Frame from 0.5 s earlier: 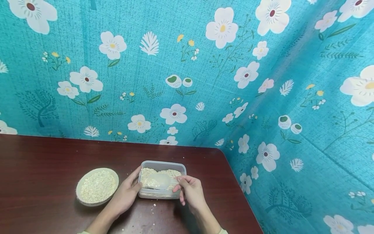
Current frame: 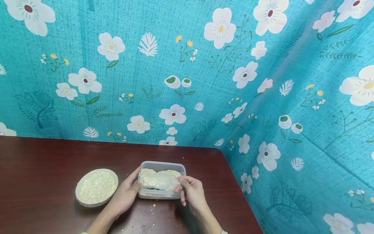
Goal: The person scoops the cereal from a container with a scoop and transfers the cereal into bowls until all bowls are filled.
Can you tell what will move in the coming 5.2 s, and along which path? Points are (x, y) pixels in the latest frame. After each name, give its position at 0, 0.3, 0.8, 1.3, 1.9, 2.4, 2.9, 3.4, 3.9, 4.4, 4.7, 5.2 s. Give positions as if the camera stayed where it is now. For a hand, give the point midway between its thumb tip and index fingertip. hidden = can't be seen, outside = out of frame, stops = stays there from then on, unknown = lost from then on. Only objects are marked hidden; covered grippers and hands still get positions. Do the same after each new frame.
translucent plastic scoop: (164, 180) (165, 179) (166, 177) (169, 170) (169, 167) (161, 167) (148, 167) (134, 170) (123, 173) (116, 175) (112, 175) (110, 175)
left hand: (143, 174) (144, 174) (143, 169) (142, 162) (141, 160) (132, 160) (115, 161) (96, 163) (85, 168) (80, 179) (81, 182) (81, 182)
right hand: (181, 180) (182, 180) (185, 177) (188, 172) (189, 169) (181, 167) (169, 166) (155, 166) (146, 167) (137, 167) (131, 166) (125, 171)

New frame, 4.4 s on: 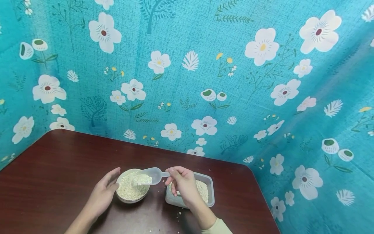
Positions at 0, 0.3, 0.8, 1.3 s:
right hand: (170, 171) (166, 169) (161, 174) (158, 185)

